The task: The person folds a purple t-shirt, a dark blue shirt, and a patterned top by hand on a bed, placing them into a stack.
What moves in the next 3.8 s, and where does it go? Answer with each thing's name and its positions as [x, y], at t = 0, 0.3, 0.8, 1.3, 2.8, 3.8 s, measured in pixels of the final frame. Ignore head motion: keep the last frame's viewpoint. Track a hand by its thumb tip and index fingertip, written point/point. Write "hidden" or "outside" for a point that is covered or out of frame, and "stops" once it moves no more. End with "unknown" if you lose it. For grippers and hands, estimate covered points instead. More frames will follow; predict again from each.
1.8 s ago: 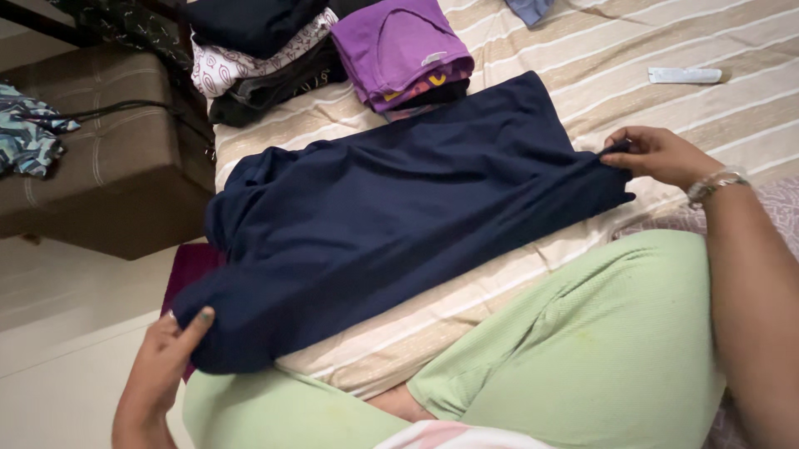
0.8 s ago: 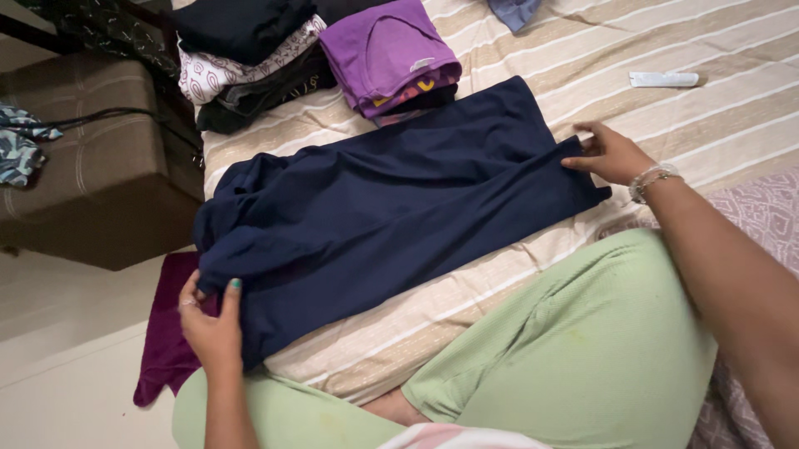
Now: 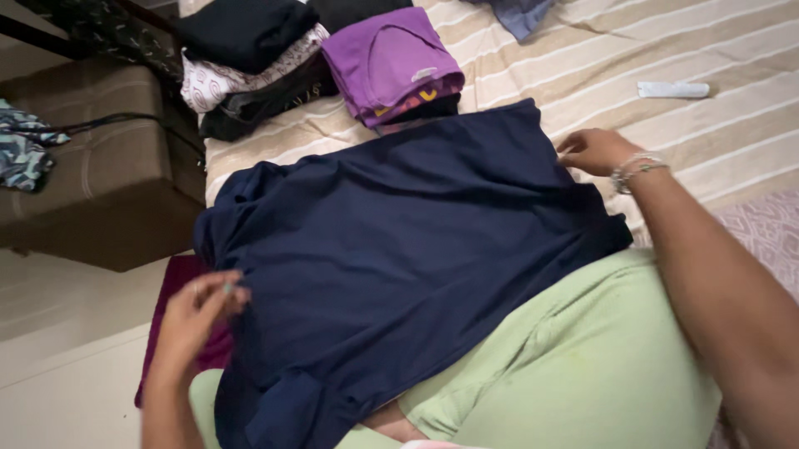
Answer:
dark blue shirt: [393, 249] [397, 247] [400, 240] [400, 236] [386, 233] [403, 258]
left hand: [225, 288]/[237, 279] [225, 197]/[226, 188] [241, 194]/[223, 179] [235, 163]/[191, 121] [167, 152]/[146, 148] [195, 254]/[204, 250]
right hand: [563, 162]/[564, 150] [516, 124]/[548, 107] [514, 106]/[528, 99] [506, 114]/[518, 80] [492, 65]/[501, 55] [566, 139]/[564, 126]

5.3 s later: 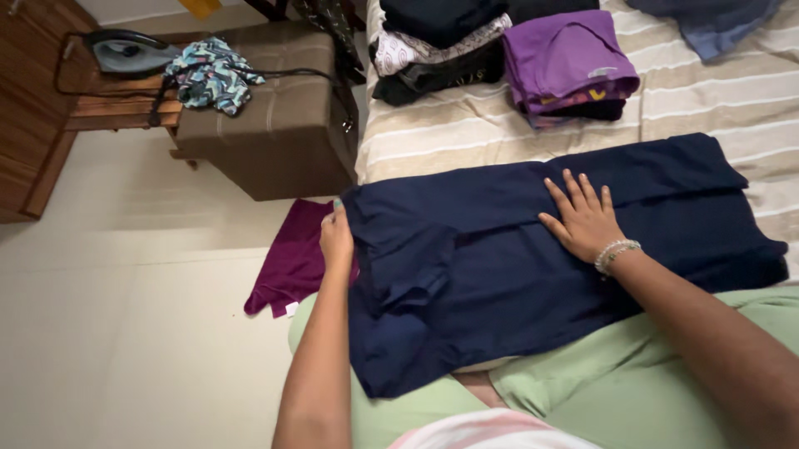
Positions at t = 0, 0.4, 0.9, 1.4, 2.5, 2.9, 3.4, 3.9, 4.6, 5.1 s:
dark blue shirt: [537, 256] [534, 250] [524, 258] [526, 250] [525, 253] [519, 248] [528, 251] [533, 256] [558, 251] [555, 226]
left hand: [338, 202]/[339, 213] [347, 189]/[343, 197] [330, 196]/[325, 194] [356, 273]/[375, 236] [361, 220]/[360, 234] [393, 237]/[371, 210] [401, 251]/[375, 219] [437, 305]/[430, 283] [398, 347]/[402, 314] [404, 255]/[392, 228]
right hand: [542, 218]/[549, 180] [541, 216]/[548, 178] [532, 219]/[540, 181] [439, 280]/[412, 249] [431, 201]/[436, 190] [410, 231]/[417, 195] [467, 246]/[476, 194] [620, 240]/[620, 223] [553, 321]/[554, 309] [555, 258]/[552, 241]

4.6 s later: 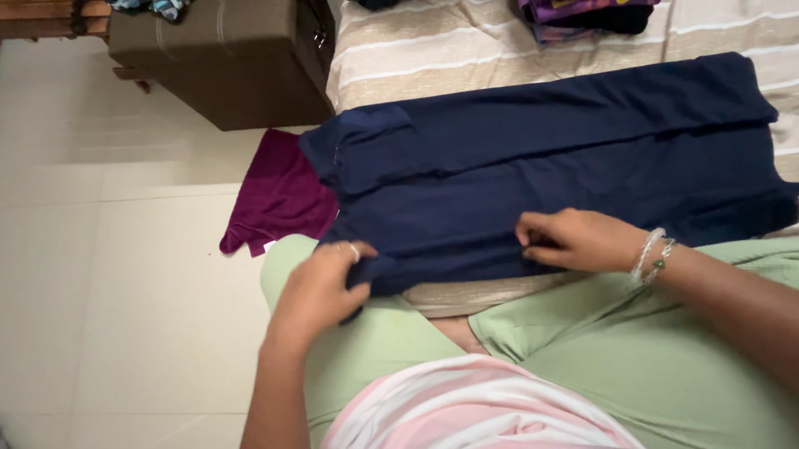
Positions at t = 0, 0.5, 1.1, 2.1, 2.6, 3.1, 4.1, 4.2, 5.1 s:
dark blue shirt: [543, 181] [542, 153] [516, 165] [510, 161] [506, 160] [507, 156] [501, 154] [495, 156] [505, 158]
left hand: [364, 285]/[369, 251] [372, 186]/[356, 154] [519, 183]/[510, 175] [497, 157]/[485, 164] [498, 162]/[486, 165] [499, 135]/[486, 140] [512, 178]/[521, 145] [513, 185]/[523, 149] [286, 187]/[302, 180]
right hand: [532, 257]/[533, 245] [540, 189]/[537, 171] [750, 170]/[748, 167] [764, 156]/[771, 172] [763, 136]/[762, 151] [764, 95]/[778, 103] [663, 120]/[700, 109] [626, 135]/[675, 105] [559, 146]/[574, 92]

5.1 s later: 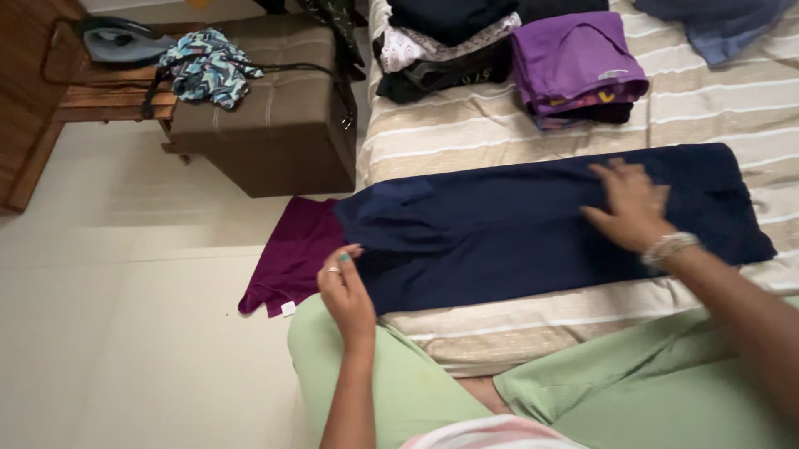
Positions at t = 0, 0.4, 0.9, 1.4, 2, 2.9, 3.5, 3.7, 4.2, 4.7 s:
dark blue shirt: [543, 227] [536, 222] [530, 222] [529, 228] [525, 231] [536, 226] [511, 217] [519, 224] stops
left hand: [346, 252]/[358, 245] [334, 260]/[335, 255] [330, 256]/[340, 249] [353, 266]/[345, 258] [343, 258]/[340, 259] [339, 252]/[330, 242] [570, 255]/[559, 217] [570, 267]/[563, 224] [570, 268]/[562, 226] [610, 262]/[600, 218]
right hand: [586, 215]/[597, 169] [380, 201]/[398, 197] [400, 154]/[411, 147] [394, 199]/[396, 195] [420, 266]/[417, 241] [443, 254]/[444, 208] [697, 196]/[716, 171] [719, 187]/[725, 181] [704, 179]/[720, 192] [710, 190]/[735, 197]

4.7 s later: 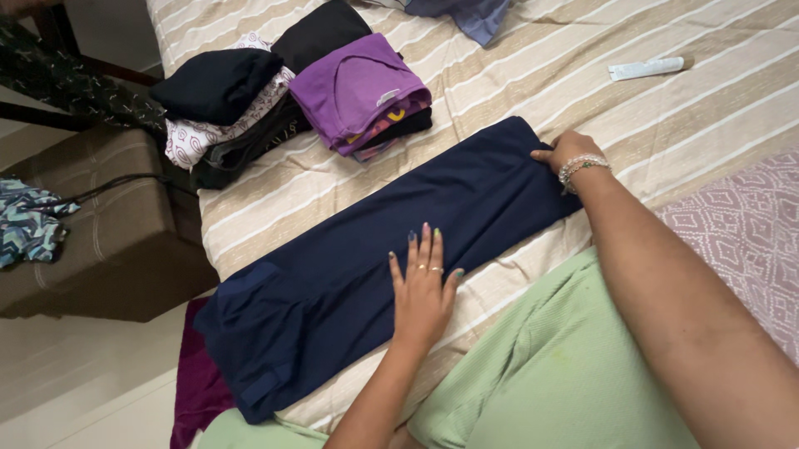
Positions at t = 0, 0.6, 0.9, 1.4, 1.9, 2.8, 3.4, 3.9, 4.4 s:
dark blue shirt: [387, 256] [390, 252] [387, 254] [380, 255] [377, 258] [333, 288] [327, 289] [322, 293] [343, 280]
left hand: [457, 272]/[434, 234] [360, 278]/[347, 273] [338, 264]/[332, 261] [447, 276]/[428, 241] [429, 242]/[442, 231] [403, 255]/[402, 243] [382, 281]/[371, 269] [416, 232]/[376, 230] [423, 235]/[386, 226]
right hand: [532, 157]/[555, 153] [527, 172]/[540, 157] [527, 180]/[538, 158] [517, 176]/[542, 151] [507, 173]/[520, 123] [415, 231]/[399, 197] [390, 265]/[373, 229] [410, 223]/[420, 174] [440, 225]/[445, 201]

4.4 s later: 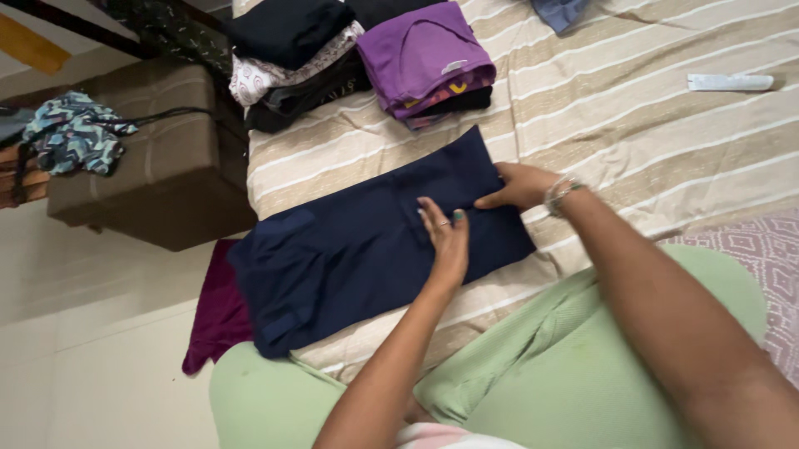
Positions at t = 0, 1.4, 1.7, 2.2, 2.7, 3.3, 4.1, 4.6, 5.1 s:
dark blue shirt: [375, 243] [367, 262] stops
left hand: [462, 213]/[424, 199] [385, 216]/[437, 200] [387, 226]/[444, 222] [448, 260]/[439, 230] [446, 260]/[440, 242] [434, 257]/[433, 249] [424, 239]/[436, 235] [441, 285]/[426, 244] [476, 237]/[431, 210]
right hand: [481, 205]/[487, 183] [441, 216]/[440, 182] [425, 228]/[427, 186] [442, 203]/[455, 167] [447, 238]/[444, 195] [450, 294]/[437, 282] [460, 282]/[437, 210] [488, 311]/[441, 212] [468, 235]/[490, 227]

